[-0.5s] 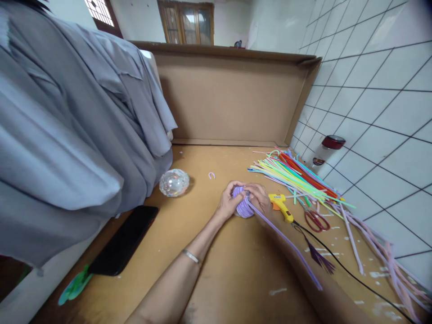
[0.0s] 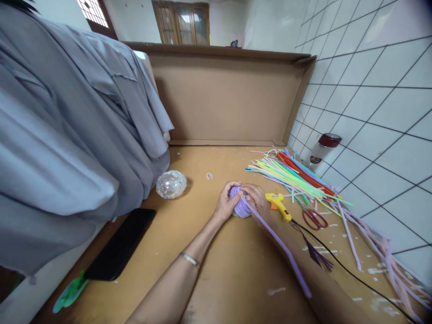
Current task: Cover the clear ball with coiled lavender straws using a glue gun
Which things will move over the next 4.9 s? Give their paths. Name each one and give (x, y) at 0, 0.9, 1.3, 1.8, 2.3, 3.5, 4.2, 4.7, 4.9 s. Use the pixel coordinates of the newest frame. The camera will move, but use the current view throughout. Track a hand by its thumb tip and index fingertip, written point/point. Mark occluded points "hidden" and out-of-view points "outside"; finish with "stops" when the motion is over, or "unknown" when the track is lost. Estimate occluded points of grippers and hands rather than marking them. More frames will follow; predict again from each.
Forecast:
clear ball partly covered in lavender coils: (241, 202) (244, 203) (244, 202) (238, 198) (235, 196) (244, 205) (251, 210) stops
long lavender straw: (281, 243) (281, 237) (287, 226) (265, 200) (246, 172) (243, 173) (291, 217) (288, 206) (291, 214)
yellow glue gun: (278, 204) (278, 204) (278, 204) (278, 204) (271, 197) (286, 196) (299, 208) stops
left hand: (242, 192)/(240, 186) (252, 216)/(247, 190) (251, 213)/(247, 190) (246, 208)/(240, 186) (241, 200)/(231, 183) (249, 211)/(240, 189) (255, 221)/(253, 195) (253, 222)/(256, 198) (257, 226)/(255, 197)
right hand: (247, 196)/(240, 191) (248, 194)/(241, 189) (249, 194)/(243, 188) (249, 199)/(246, 185) (267, 195)/(273, 192) (286, 200)/(294, 192) (262, 207)/(257, 196) (260, 207)/(251, 204) (259, 207)/(251, 202)

